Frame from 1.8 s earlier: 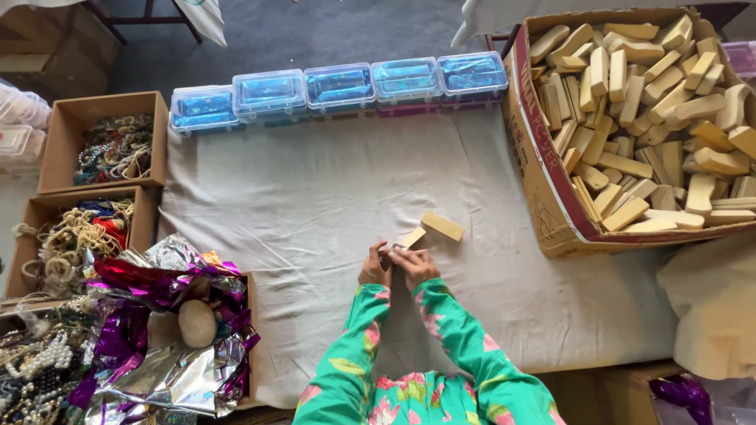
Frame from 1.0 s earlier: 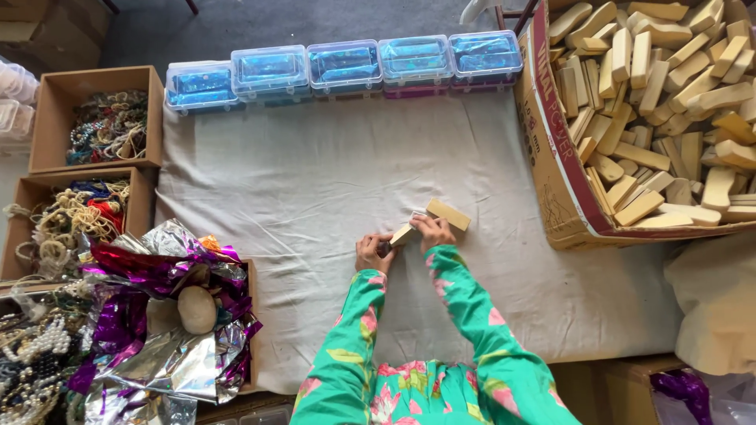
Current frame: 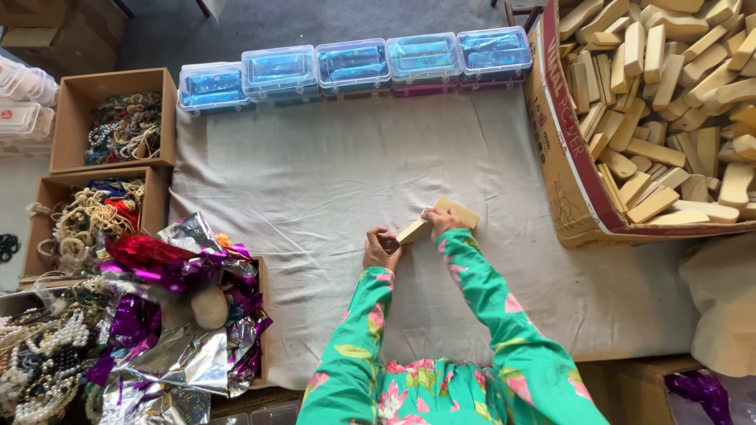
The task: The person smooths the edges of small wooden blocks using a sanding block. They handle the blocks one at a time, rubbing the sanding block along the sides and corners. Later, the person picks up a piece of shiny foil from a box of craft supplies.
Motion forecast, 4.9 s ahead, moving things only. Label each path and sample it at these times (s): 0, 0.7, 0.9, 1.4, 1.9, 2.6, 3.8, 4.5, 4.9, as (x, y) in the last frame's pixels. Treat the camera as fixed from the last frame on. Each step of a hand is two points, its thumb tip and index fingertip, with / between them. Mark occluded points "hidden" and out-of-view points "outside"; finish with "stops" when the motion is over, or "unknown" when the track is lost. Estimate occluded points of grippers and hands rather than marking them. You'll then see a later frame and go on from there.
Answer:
small white sanding block: (426, 213) (422, 221) (393, 240) (422, 224) (425, 219) (403, 237) (431, 220) (408, 241) (411, 241)
left hand: (405, 243)/(384, 230) (404, 241)/(385, 231) (391, 241)/(384, 231) (404, 247)/(388, 235) (402, 244)/(389, 236) (404, 244)/(389, 236) (415, 262)/(398, 232) (405, 257)/(397, 241) (404, 255)/(397, 240)
right hand: (434, 221)/(423, 215) (424, 234)/(415, 222) (399, 254)/(390, 242) (428, 233)/(417, 226) (433, 232)/(417, 223) (420, 246)/(403, 233) (440, 234)/(425, 220) (424, 256)/(405, 241) (428, 255)/(407, 238)

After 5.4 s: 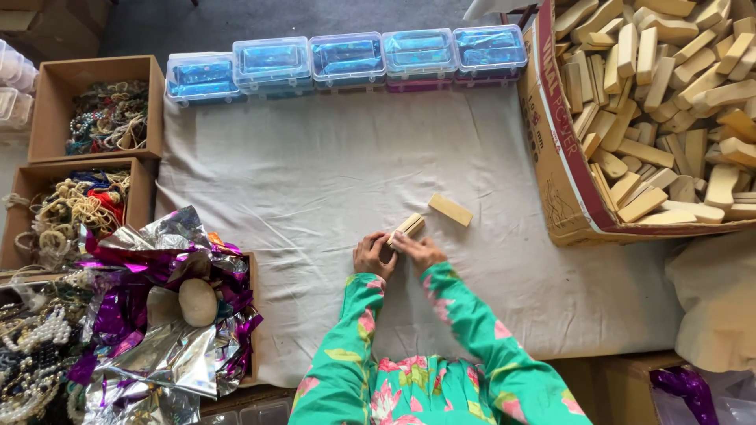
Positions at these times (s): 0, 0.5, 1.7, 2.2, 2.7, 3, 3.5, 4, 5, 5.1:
grooved wooden block: (408, 229) (408, 228) (385, 219) stops
grooved wooden block: (450, 210) (450, 210) (421, 245) (409, 232) stops
small white sanding block: (393, 238) (406, 235) (449, 215) (429, 230) (422, 225) (405, 242) (427, 224) (423, 221) (405, 235) (397, 241)
right hand: (414, 251)/(394, 237) (423, 246)/(400, 233) (440, 219)/(442, 207) (435, 237)/(427, 224) (430, 234)/(422, 220) (420, 248)/(409, 238) (431, 237)/(420, 224) (431, 237)/(418, 222) (421, 245)/(404, 230) (411, 256)/(394, 241)

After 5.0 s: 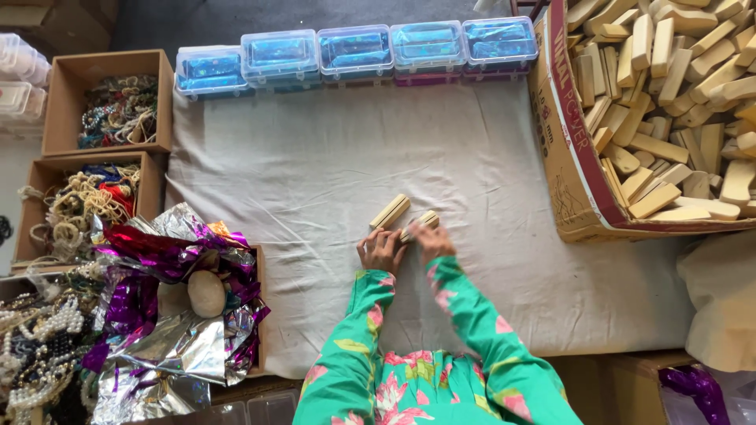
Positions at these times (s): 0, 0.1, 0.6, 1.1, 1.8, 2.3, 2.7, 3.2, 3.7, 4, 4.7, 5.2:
small white sanding block: (410, 230) (401, 236) (406, 237) (404, 236) (431, 214) (421, 225) (429, 221) (428, 219) (424, 219) (417, 224) (406, 233) (435, 207)
right hand: (426, 240)/(409, 224) (416, 251)/(399, 236) (421, 251)/(404, 236) (421, 246)/(404, 236) (442, 226)/(428, 212) (435, 244)/(418, 226) (439, 237)/(424, 220) (440, 238)/(425, 217) (434, 236)/(418, 218) (428, 236)/(409, 225) (425, 240)/(406, 226) (444, 221)/(430, 205)

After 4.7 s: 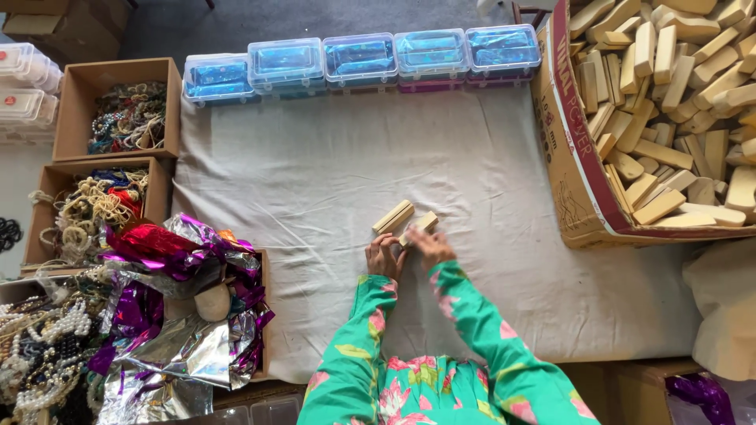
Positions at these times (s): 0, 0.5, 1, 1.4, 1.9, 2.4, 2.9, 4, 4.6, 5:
small white sanding block: (409, 235) (438, 209) (433, 221) (435, 221) (432, 221) (435, 219) (428, 222) (404, 236) (420, 224) (407, 237)
right hand: (427, 242)/(409, 228) (446, 223)/(432, 207) (442, 239)/(428, 222) (449, 237)/(431, 220) (442, 239)/(424, 221) (448, 234)/(433, 216) (442, 236)/(424, 218) (422, 248)/(402, 233) (434, 240)/(416, 224) (424, 251)/(406, 235)

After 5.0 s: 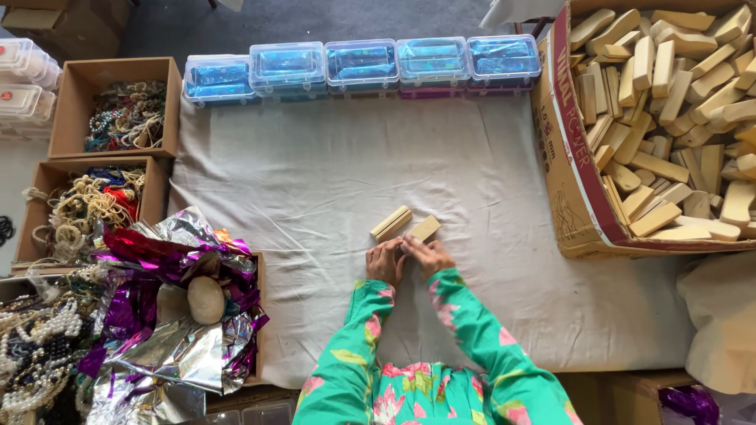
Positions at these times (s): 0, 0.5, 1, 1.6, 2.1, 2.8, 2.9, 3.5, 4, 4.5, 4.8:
grooved wooden block: (422, 231) (421, 233) (421, 233) (417, 237) (415, 238) (420, 235) (420, 234) (431, 221) (420, 244) stops
small white sanding block: (406, 242) (410, 240) (414, 240) (426, 225) (429, 227) (419, 238) (402, 248) (445, 200) (433, 228) (425, 243) (409, 251)
right hand: (423, 256)/(405, 240) (429, 250)/(410, 237) (434, 254)/(414, 239) (437, 243)/(419, 226) (440, 242)/(422, 228) (433, 248)/(422, 230) (419, 261)/(404, 244) (453, 213)/(444, 197) (443, 239)/(431, 223) (432, 254)/(416, 243) (424, 263)/(408, 248)

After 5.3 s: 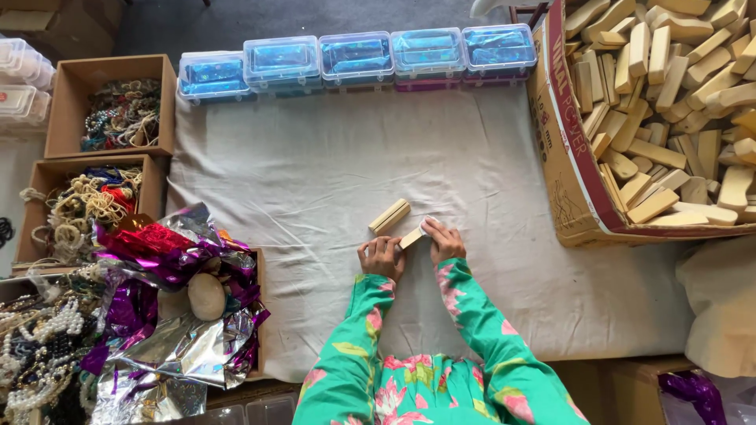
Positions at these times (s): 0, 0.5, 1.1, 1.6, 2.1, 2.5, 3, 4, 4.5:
small white sanding block: (428, 226) (408, 242) (407, 243) (417, 232) (429, 221) (417, 231) (430, 224) (422, 233) (417, 234)
right hand: (435, 239)/(423, 222) (419, 255)/(404, 241) (426, 248)/(406, 237) (430, 245)/(411, 231) (442, 236)/(425, 219) (434, 244)/(415, 230) (442, 236)/(425, 221) (440, 245)/(422, 227) (432, 245)/(417, 229)

